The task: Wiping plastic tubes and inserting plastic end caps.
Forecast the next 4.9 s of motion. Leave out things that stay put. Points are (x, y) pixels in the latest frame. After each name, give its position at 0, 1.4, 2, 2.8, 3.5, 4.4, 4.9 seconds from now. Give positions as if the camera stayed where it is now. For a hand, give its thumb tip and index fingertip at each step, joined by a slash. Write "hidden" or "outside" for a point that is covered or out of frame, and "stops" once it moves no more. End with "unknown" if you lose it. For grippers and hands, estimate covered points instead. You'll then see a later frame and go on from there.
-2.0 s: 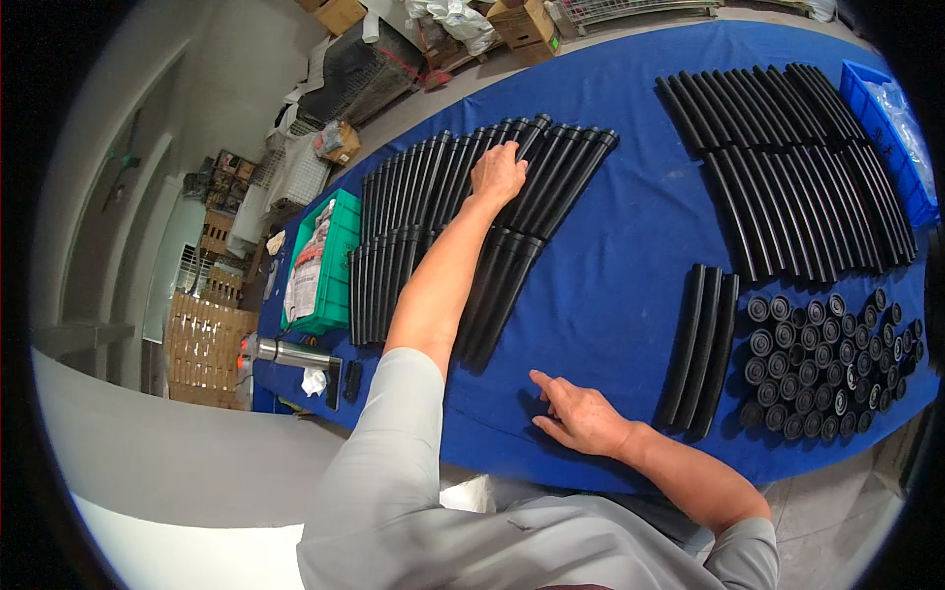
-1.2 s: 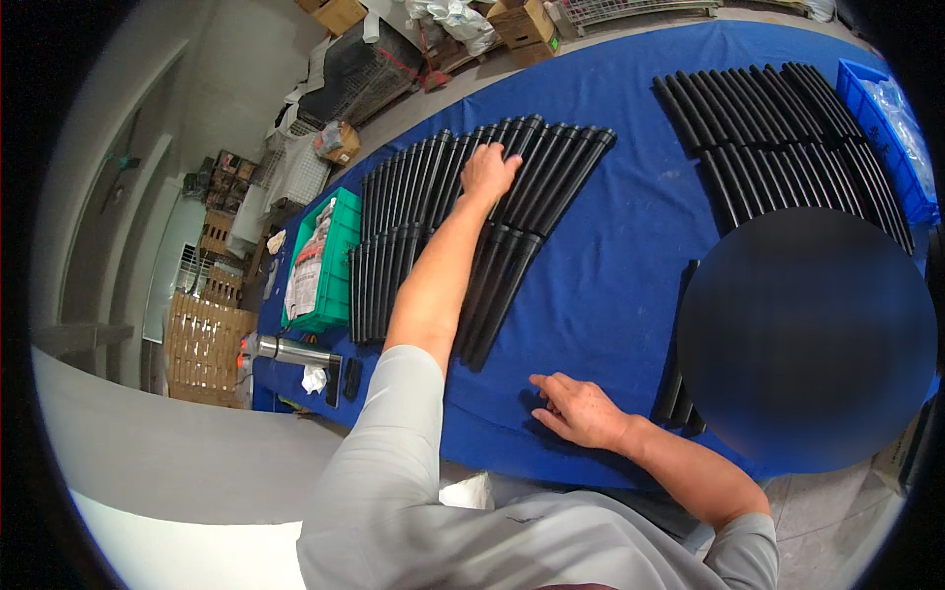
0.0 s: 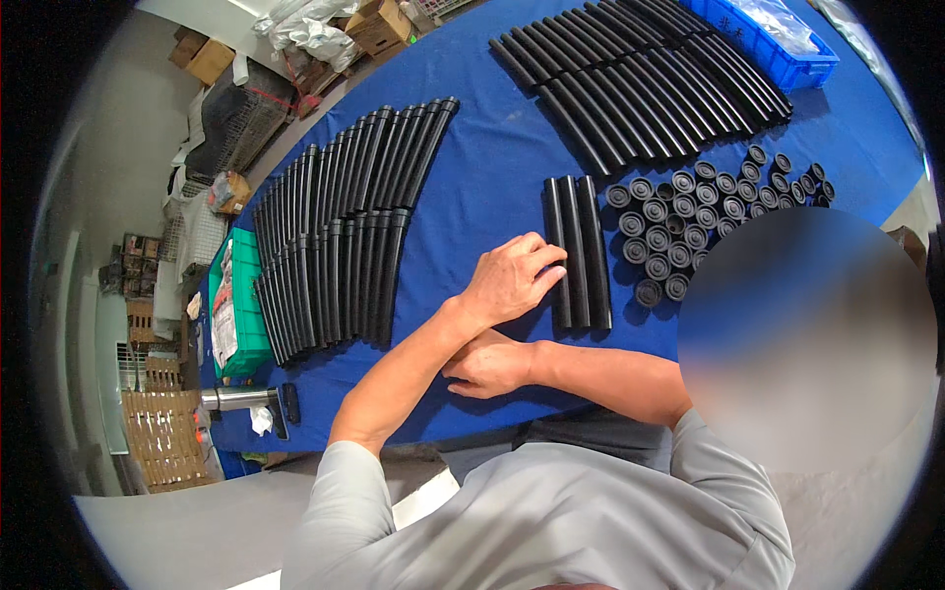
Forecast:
black plastic tube: (558, 254) (433, 366) (440, 367) (434, 368) (433, 367) (461, 429) (435, 412)
round black end cap: (648, 292) (648, 292) (651, 294) (452, 273) (481, 275) stops
left hand: (561, 271)/(562, 255) (424, 363)/(420, 357) (652, 322)/(630, 295) (461, 278)/(444, 255) (438, 384)/(413, 359) (443, 428)/(463, 426) (444, 433)/(466, 418)
right hand: (454, 389)/(461, 374) (456, 375)/(445, 352) (454, 376)/(447, 362) (463, 374)/(448, 353) (449, 371)/(440, 351) (492, 423)/(450, 422) (478, 417)/(442, 406)

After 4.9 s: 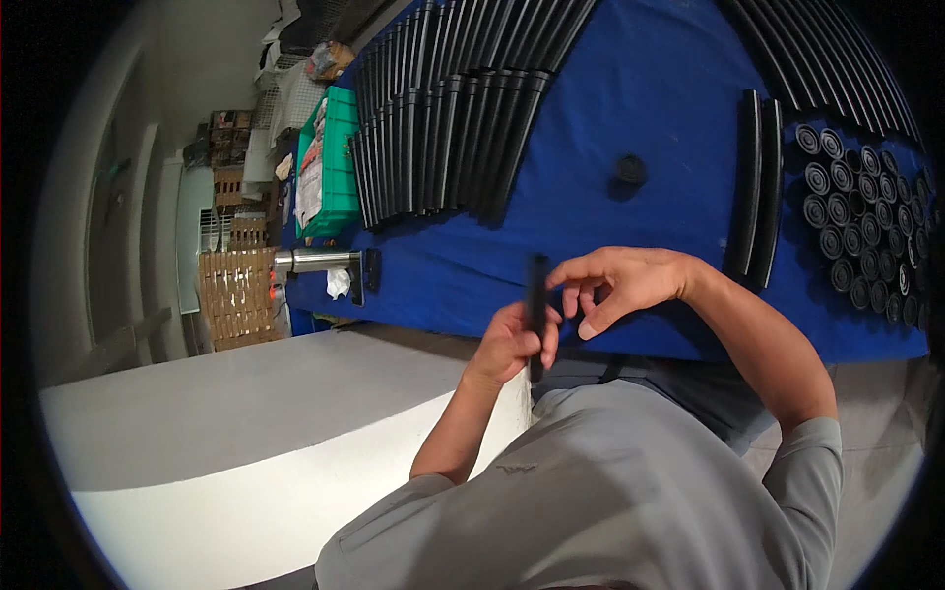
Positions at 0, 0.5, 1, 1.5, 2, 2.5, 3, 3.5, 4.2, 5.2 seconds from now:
black plastic tube: (536, 316) (530, 294) (542, 304) (546, 304) (538, 309) (554, 313) (559, 338) (560, 345) (513, 269) (523, 236)
round black end cap: (631, 170) (631, 170) (631, 170) (631, 170) (631, 170) (631, 170) (631, 170) (631, 170) (631, 170) (608, 211)
left hand: (540, 344)/(567, 330) (496, 289)/(522, 276) (509, 315)/(535, 296) (516, 314)/(543, 295) (509, 301)/(531, 274) (544, 343)/(551, 307) (540, 355)/(564, 329) (544, 359)/(573, 334) (525, 266)/(534, 220) (536, 235)/(535, 216)
right hand: (587, 339)/(548, 312) (580, 316)/(536, 284) (578, 321)/(539, 290) (581, 326)/(542, 298) (603, 347)/(542, 326) (584, 324)/(538, 291) (590, 344)/(548, 328) (583, 341)/(553, 326) (570, 258)/(552, 249) (600, 221)/(593, 203)

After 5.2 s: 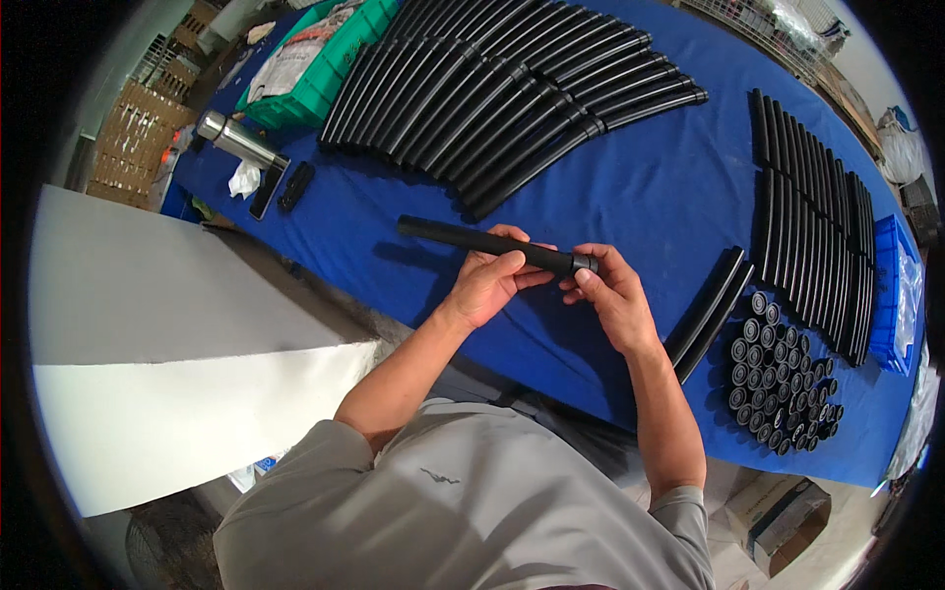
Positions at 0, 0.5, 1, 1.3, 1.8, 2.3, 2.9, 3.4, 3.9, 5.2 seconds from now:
black plastic tube: (498, 245) (494, 246) (494, 243) (501, 248) (504, 259) (504, 262) (501, 261) (492, 261) stops
round black end cap: (585, 267) (582, 275) (582, 271) (590, 283) (587, 290) (585, 289) (575, 290) (563, 287) stops
left hand: (515, 253)/(520, 234) (522, 259)/(524, 240) (522, 253)/(524, 236) (525, 262)/(533, 242) (472, 252)/(483, 236) (475, 259)/(482, 238) (473, 262)/(479, 242) (456, 258)/(465, 237) (451, 256)/(459, 236) (456, 250)/(467, 232)
right hand: (576, 272)/(572, 252) (570, 285)/(573, 261) (565, 281)/(575, 256) (559, 288)/(569, 266) (560, 293)/(571, 269) (552, 294)/(556, 273) (550, 295)/(555, 274) (537, 295)/(545, 273) (537, 298)/(539, 278) (535, 300)/(538, 284)

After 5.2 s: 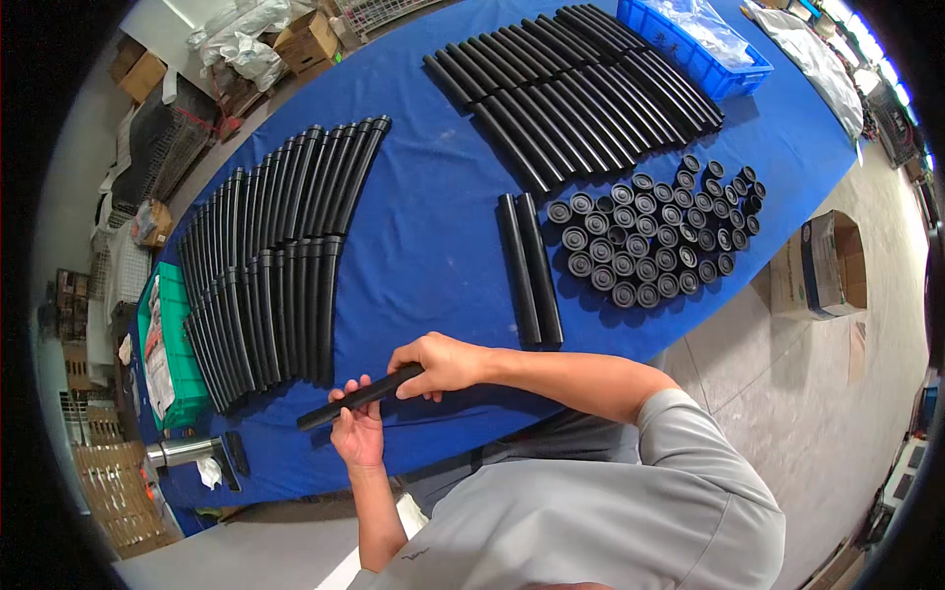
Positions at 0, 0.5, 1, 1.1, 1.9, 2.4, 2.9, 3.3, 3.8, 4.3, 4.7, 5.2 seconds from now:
left hand: (341, 411)/(337, 392) (340, 408)/(344, 385) (348, 401)/(352, 383) (349, 400)/(352, 383) (346, 399)/(351, 384) (347, 396)/(351, 381) (349, 397)/(353, 380) (347, 397)/(354, 380) (347, 397)/(352, 380) (333, 410)/(340, 387) stops
right hand: (405, 398)/(401, 383) (407, 395)/(396, 374) (420, 395)/(411, 378) (416, 390)/(406, 371) (417, 385)/(402, 365) (411, 387)/(398, 367) (415, 380)/(403, 360) (413, 385)/(405, 362) (410, 381)/(401, 358) (398, 390)/(395, 371) (401, 389)/(392, 364) (395, 385)/(390, 363)

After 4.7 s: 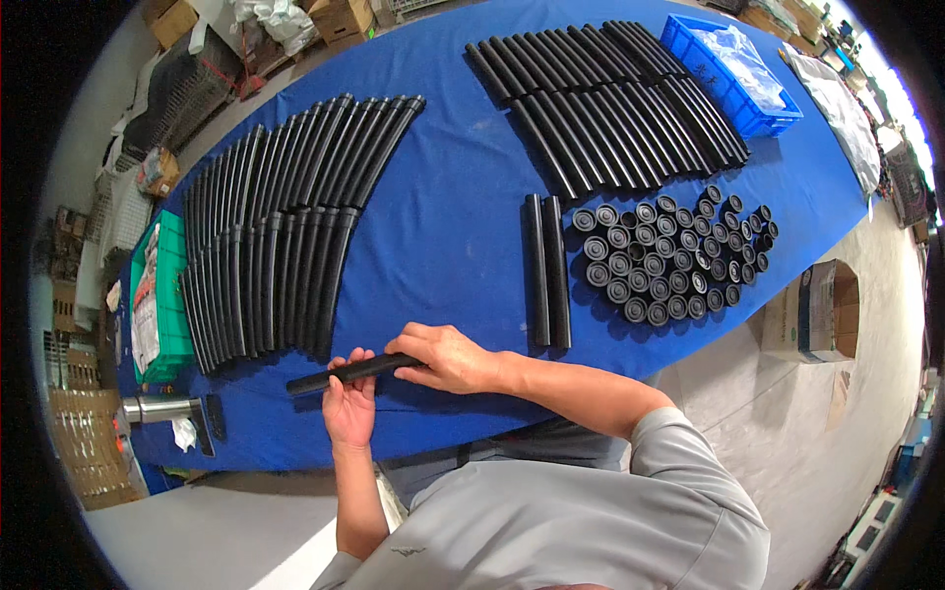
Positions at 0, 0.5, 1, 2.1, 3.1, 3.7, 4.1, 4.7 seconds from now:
black plastic tube: (354, 370) (355, 373) (356, 372) (355, 373) (354, 377) (359, 382) (314, 339) (282, 275)
round black end cap: (412, 358) (413, 357) (411, 356) (411, 357) (416, 348) (421, 346) (354, 284) (291, 219)
left hand: (331, 378)/(339, 359) (330, 381)/(334, 361) (327, 381)/(335, 359) (330, 385)/(333, 362) (351, 384)/(343, 363) (362, 389)/(341, 360) (331, 347)/(314, 325) (293, 274)/(280, 267)
right hand: (399, 374)/(393, 348) (394, 370)/(391, 346) (399, 379)/(400, 362) (396, 370)/(394, 352) (402, 362)/(397, 349) (410, 353)/(404, 346) (404, 324)/(407, 283) (404, 332)/(402, 297)

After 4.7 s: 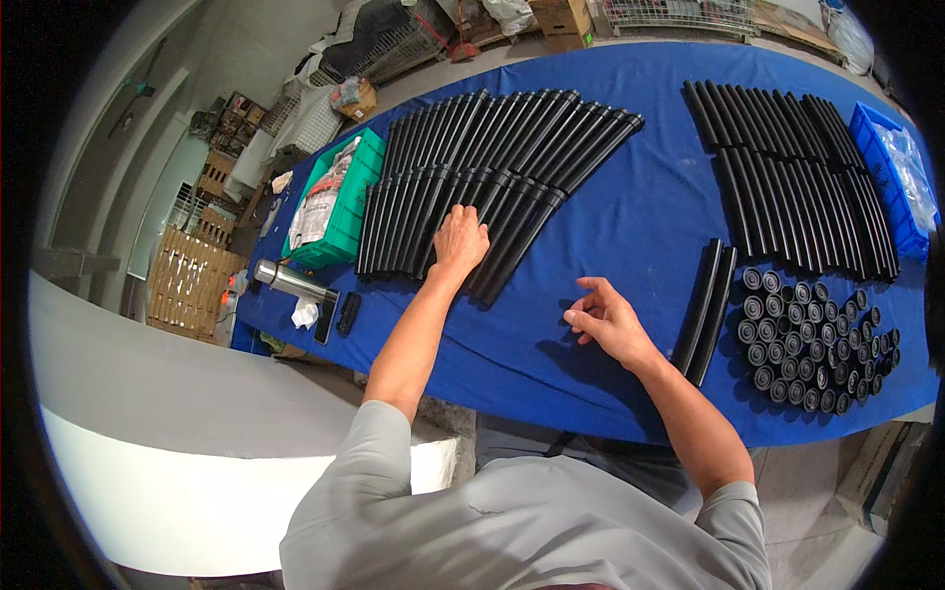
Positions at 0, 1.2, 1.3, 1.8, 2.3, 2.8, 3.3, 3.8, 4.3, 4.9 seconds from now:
black plastic tube: (701, 307) (705, 306) (707, 306) (678, 288) (498, 327) (500, 334) (536, 327) stops
left hand: (482, 226)/(472, 215) (689, 308)/(697, 295) (693, 307)/(699, 296) (681, 302)/(679, 282) (495, 327)/(484, 315) (498, 324)/(490, 319) (502, 297)/(494, 282) (728, 282)/(754, 265) (729, 277)/(767, 267) (727, 271)/(760, 261)
right hand: (568, 313)/(576, 283) (543, 347)/(540, 333) (543, 346)/(538, 334) (549, 352)/(544, 346) (555, 351)/(566, 345) (560, 341)/(570, 338) (554, 342)/(561, 334) (550, 331)/(545, 324) (544, 325)/(534, 318) (546, 330)/(537, 323)

